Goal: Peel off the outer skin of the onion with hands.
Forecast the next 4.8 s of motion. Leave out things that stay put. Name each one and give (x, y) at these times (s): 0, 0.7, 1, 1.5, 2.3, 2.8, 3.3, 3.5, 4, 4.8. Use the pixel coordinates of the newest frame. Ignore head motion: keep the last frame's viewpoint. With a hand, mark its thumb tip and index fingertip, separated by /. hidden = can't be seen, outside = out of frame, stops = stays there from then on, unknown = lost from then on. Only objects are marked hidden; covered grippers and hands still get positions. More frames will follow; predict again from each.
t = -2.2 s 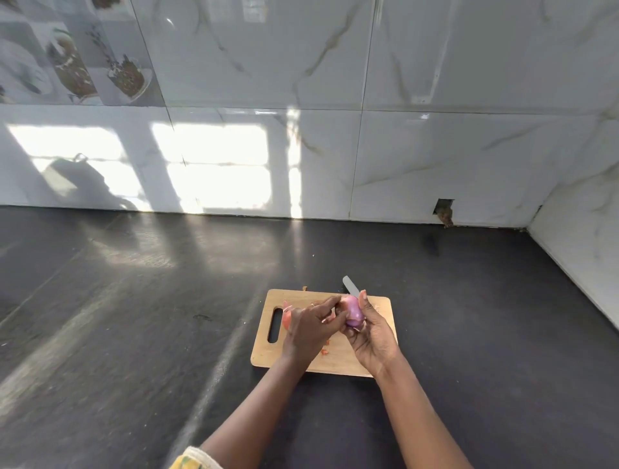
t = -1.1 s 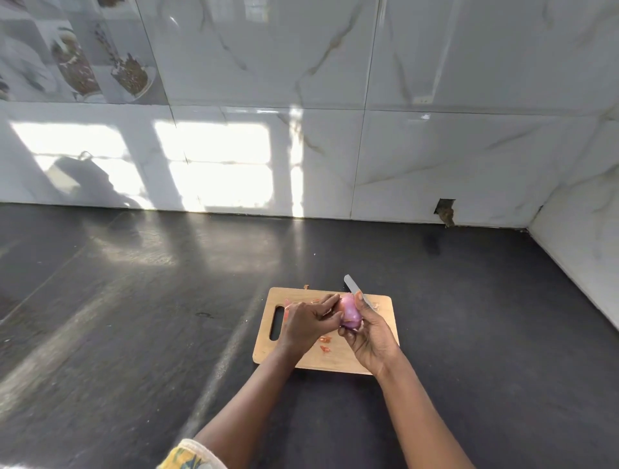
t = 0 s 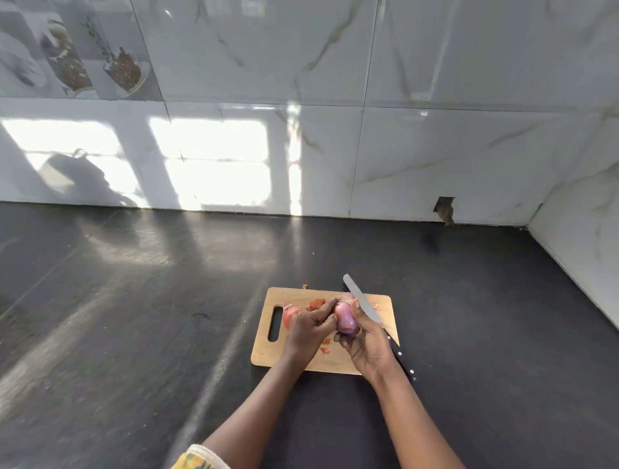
left hand: (334, 316)/(334, 299) (333, 323)/(337, 300) (336, 315)/(337, 304) (321, 307)/(325, 303) (344, 313)/(341, 287) (343, 306)/(343, 297) (344, 312)/(338, 296) (341, 312)/(339, 296) (339, 307)/(341, 299) (345, 319)/(342, 314)
right hand: (349, 303)/(335, 309) (348, 310)/(332, 305) (350, 309)/(336, 306) (358, 308)/(342, 303) (352, 311)/(341, 299) (350, 306)/(340, 300) (353, 308)/(339, 300) (353, 308)/(339, 300) (354, 309)/(339, 302) (356, 313)/(346, 299)

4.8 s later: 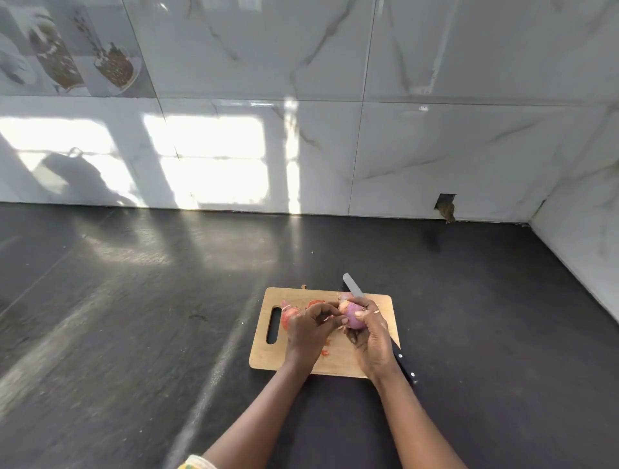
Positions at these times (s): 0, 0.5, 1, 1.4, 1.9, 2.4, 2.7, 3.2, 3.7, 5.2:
left hand: (345, 320)/(342, 315) (324, 311)/(328, 314) (326, 312)/(330, 302) (339, 317)/(336, 305) (338, 314)/(336, 303) (342, 317)/(335, 308) (337, 314)/(336, 306) (337, 308)/(339, 307) (343, 312)/(336, 290) (318, 311)/(320, 310)

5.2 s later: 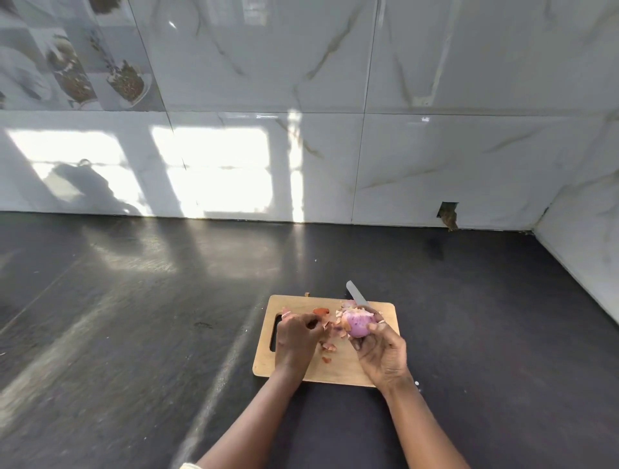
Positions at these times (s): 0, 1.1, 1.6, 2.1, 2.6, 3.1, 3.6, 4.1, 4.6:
left hand: (320, 319)/(322, 317) (324, 323)/(323, 323) (344, 316)/(337, 307) (333, 319)/(334, 310) (340, 316)/(338, 310) (339, 315)/(337, 316) (322, 317)/(324, 322) (339, 319)/(337, 308) (337, 321)/(334, 309)
right hand: (363, 326)/(351, 304) (374, 310)/(354, 299) (355, 309)/(350, 308) (353, 315)/(351, 311) (356, 314)/(352, 310) (352, 314)/(346, 305) (372, 312)/(351, 307) (354, 320)/(343, 305) (347, 330)/(344, 301)

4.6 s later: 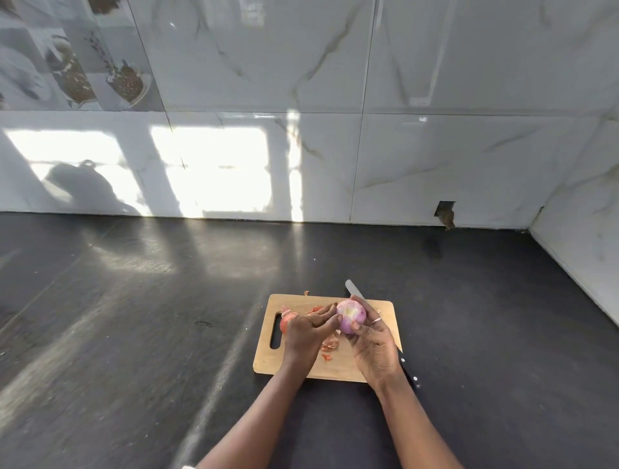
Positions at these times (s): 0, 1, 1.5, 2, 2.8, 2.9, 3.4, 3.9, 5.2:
left hand: (337, 319)/(334, 307) (333, 317)/(335, 301) (342, 315)/(348, 303) (338, 315)/(340, 304) (334, 313)/(339, 304) (337, 313)/(340, 302) (329, 314)/(335, 307) (330, 314)/(331, 303) (335, 316)/(337, 305)

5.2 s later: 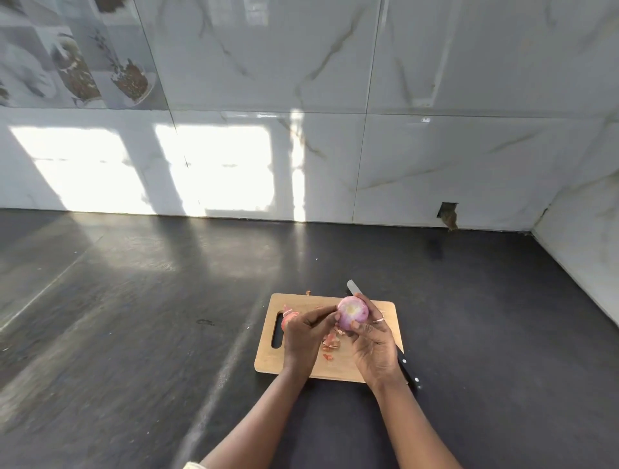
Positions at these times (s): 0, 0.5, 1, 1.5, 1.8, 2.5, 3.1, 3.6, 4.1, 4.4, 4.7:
left hand: (337, 316)/(339, 305) (336, 313)/(334, 313) (328, 309)/(330, 313) (332, 313)/(335, 310) (327, 308)/(331, 313) (321, 317)/(325, 319) (343, 313)/(343, 303) (342, 313)/(340, 303) (335, 312)/(338, 302) (329, 307)/(338, 311) (326, 308)/(336, 313)
right hand: (347, 323)/(347, 294) (344, 326)/(349, 300) (349, 322)/(347, 292) (349, 322)/(349, 292) (351, 321)/(346, 301) (369, 311)/(346, 312) (359, 307)/(346, 306) (351, 312)/(343, 306) (352, 307)/(344, 304) (364, 305)/(348, 306) (364, 305)/(347, 309)

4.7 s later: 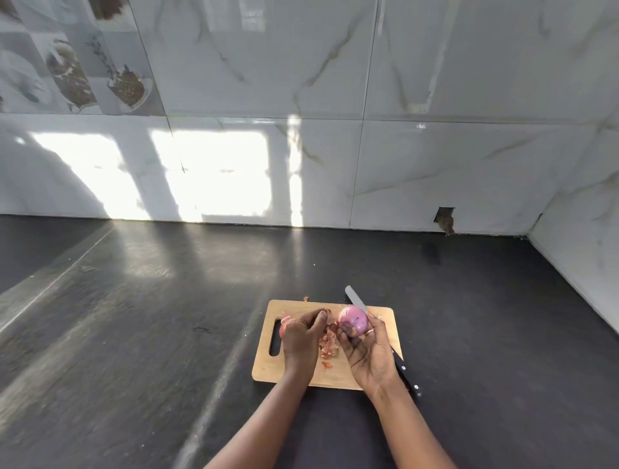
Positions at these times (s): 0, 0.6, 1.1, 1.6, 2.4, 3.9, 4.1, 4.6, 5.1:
left hand: (325, 315)/(335, 320) (338, 316)/(333, 312) (344, 325)/(343, 317) (342, 319)/(338, 319) (349, 318)/(339, 303) (319, 313)/(320, 303) (325, 313)/(326, 306) (338, 315)/(335, 305) (339, 316)/(339, 308)
right hand: (363, 312)/(346, 316) (362, 311)/(347, 311) (358, 313)/(350, 310) (356, 312)/(347, 308) (359, 312)/(351, 316) (348, 305)/(340, 304) (346, 307)/(337, 314) (351, 307)/(340, 307) (353, 308)/(342, 307)

